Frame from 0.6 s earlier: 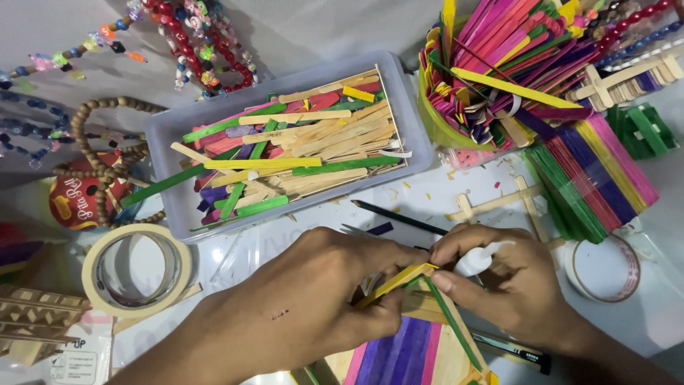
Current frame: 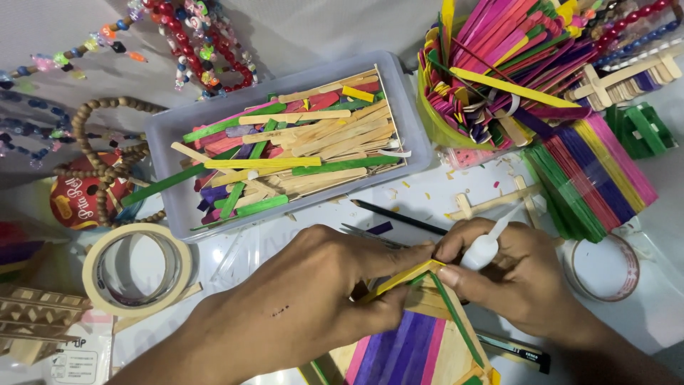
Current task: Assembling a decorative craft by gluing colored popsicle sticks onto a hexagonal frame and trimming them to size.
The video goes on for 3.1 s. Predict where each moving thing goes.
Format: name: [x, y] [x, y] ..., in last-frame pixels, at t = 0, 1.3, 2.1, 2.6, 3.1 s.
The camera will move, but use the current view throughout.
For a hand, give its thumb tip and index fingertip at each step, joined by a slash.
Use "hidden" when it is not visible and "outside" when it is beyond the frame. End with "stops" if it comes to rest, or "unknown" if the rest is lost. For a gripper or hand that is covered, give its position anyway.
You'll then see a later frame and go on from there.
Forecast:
popsicle stick craft frame: [398, 344] [392, 319] [383, 318] [314, 269] [318, 313]
small white glue bottle: [482, 250] [522, 219] [576, 207] [626, 224] [649, 273]
left hand: [406, 299]/[458, 252] [393, 265]/[436, 215] [409, 250]/[439, 221] [361, 201]/[451, 210] [389, 280]/[434, 207]
right hand: [444, 270]/[441, 260] [507, 242]/[478, 223] [548, 233]/[550, 164] [599, 238]/[638, 194] [610, 292]/[589, 274]

